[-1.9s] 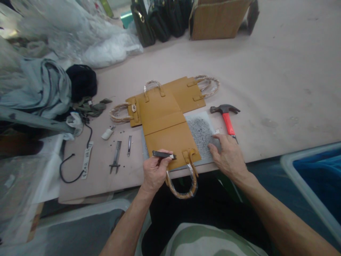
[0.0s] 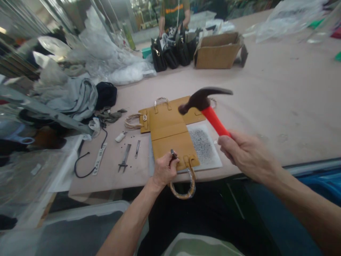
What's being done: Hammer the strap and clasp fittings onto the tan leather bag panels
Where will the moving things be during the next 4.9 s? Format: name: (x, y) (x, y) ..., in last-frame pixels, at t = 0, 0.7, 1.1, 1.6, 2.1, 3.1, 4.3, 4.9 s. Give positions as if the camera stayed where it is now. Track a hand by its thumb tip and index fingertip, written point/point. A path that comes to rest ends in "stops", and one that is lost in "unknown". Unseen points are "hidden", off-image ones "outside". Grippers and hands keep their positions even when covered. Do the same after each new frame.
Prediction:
red-handled claw hammer: (220, 128) (262, 131) (206, 158) (187, 140) stops
flat dark metal punch: (173, 156) (175, 154) (175, 156) (174, 157) (139, 146) (138, 159) stops
thin round steel punch: (137, 149) (137, 149) (137, 149) (137, 149) hidden hidden (170, 156) (171, 156)
left hand: (176, 159)/(178, 157) (177, 159)/(179, 159) (177, 159)/(179, 159) (178, 160)/(179, 157) (144, 149)/(144, 149) (143, 146)/(142, 146) (172, 153)/(170, 155) (173, 155)/(174, 157)
right hand: (217, 137)/(224, 148) (228, 151)/(234, 163) (221, 160)/(231, 169) (186, 152)/(192, 149) stops

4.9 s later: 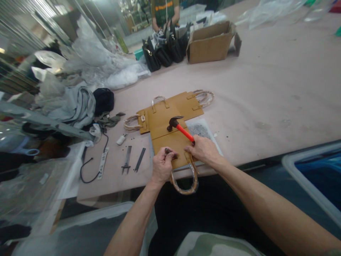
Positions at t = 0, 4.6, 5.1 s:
red-handled claw hammer: (188, 134) (243, 133) (243, 133)
thin round steel punch: (171, 153) (148, 148) (148, 148)
right hand: (187, 147)/(192, 144) (179, 149)/(176, 145) (191, 148)/(187, 141)

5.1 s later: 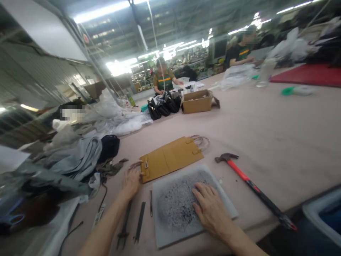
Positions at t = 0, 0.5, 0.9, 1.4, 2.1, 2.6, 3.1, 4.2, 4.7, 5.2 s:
two-pronged metal punch: (126, 222) (126, 222) (126, 222) (126, 222) (126, 222) (126, 213) (126, 212) (162, 205) (171, 206) (166, 207)
tan leather bag panel with handles: (169, 157) (159, 158) (164, 179) (182, 174) stops
left hand: (138, 176)/(141, 176) (121, 173)/(122, 172) (198, 243)/(201, 234) outside (140, 221)/(138, 218) (132, 218)/(125, 220) (133, 218)/(129, 218) (171, 209)/(172, 206) (175, 210)/(177, 208) (174, 210)/(175, 209)
right hand: (197, 201)/(191, 192) (196, 202)/(192, 192) (199, 194)/(196, 187) (196, 209)/(192, 195) stops

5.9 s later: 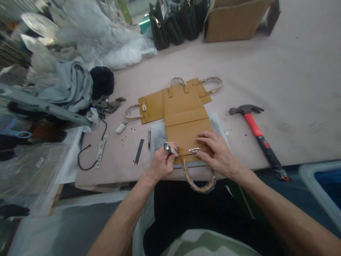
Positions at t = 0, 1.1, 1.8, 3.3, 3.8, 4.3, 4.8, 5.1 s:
red-handled claw hammer: (258, 134) (270, 134) outside (247, 131) stops
two-pronged metal punch: (172, 149) (173, 148) (175, 147) (165, 135) (195, 132) (194, 135) (195, 128) (191, 129)
left hand: (175, 153)/(177, 152) (177, 154)/(179, 153) (177, 154)/(180, 152) (174, 141)/(173, 139) (201, 141)/(201, 140) (201, 142)/(198, 145) (205, 134)/(202, 136) (200, 135)/(200, 136)
right hand: (198, 152)/(195, 141) (250, 148)/(254, 157) (262, 164)/(262, 175) (217, 154)/(215, 140) (219, 162)/(218, 152) (218, 164)/(216, 169) (212, 149)/(212, 159) (211, 153)/(213, 161)

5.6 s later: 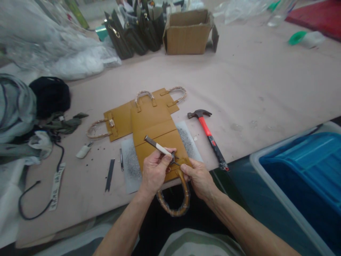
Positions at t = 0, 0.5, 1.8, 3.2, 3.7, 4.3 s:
red-handled claw hammer: (209, 135) (209, 135) (210, 136) hidden (223, 135) (222, 140)
two-pronged metal punch: (161, 149) (165, 149) (182, 160) (182, 160) (181, 159) (108, 152)
left hand: (172, 153)/(174, 151) (175, 153)/(176, 151) (183, 163)/(185, 163) (183, 163)/(185, 163) (183, 163)/(185, 161) (122, 152)/(125, 153)
right hand: (179, 165)/(183, 171) (181, 170)/(183, 173) (209, 148)/(210, 142) unknown

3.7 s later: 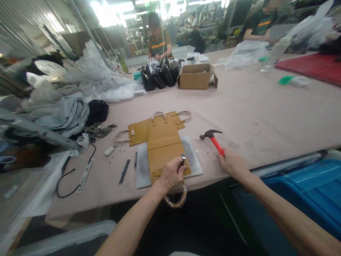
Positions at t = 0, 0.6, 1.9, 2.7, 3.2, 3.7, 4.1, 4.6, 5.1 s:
flat dark metal punch: (124, 171) (124, 171) (124, 171) (125, 166) (124, 164) (155, 163) (156, 167) (157, 167) (161, 166)
two-pronged metal punch: (182, 161) (132, 147) (110, 166) stops
left hand: (184, 167)/(186, 165) (141, 149)/(141, 152) (153, 182)/(160, 180) (127, 171)/(124, 172) (130, 165)/(125, 166) (158, 165)/(159, 163) (158, 169)/(161, 165) (160, 168)/(162, 166) (163, 169)/(166, 166)
right hand: (217, 154)/(217, 156) (184, 171)/(179, 165) (184, 171)/(180, 174) (178, 164)/(179, 167) (179, 165)/(180, 168) (179, 164)/(180, 168) (179, 163)/(180, 168) (179, 163)/(180, 167) (187, 159)/(187, 159)

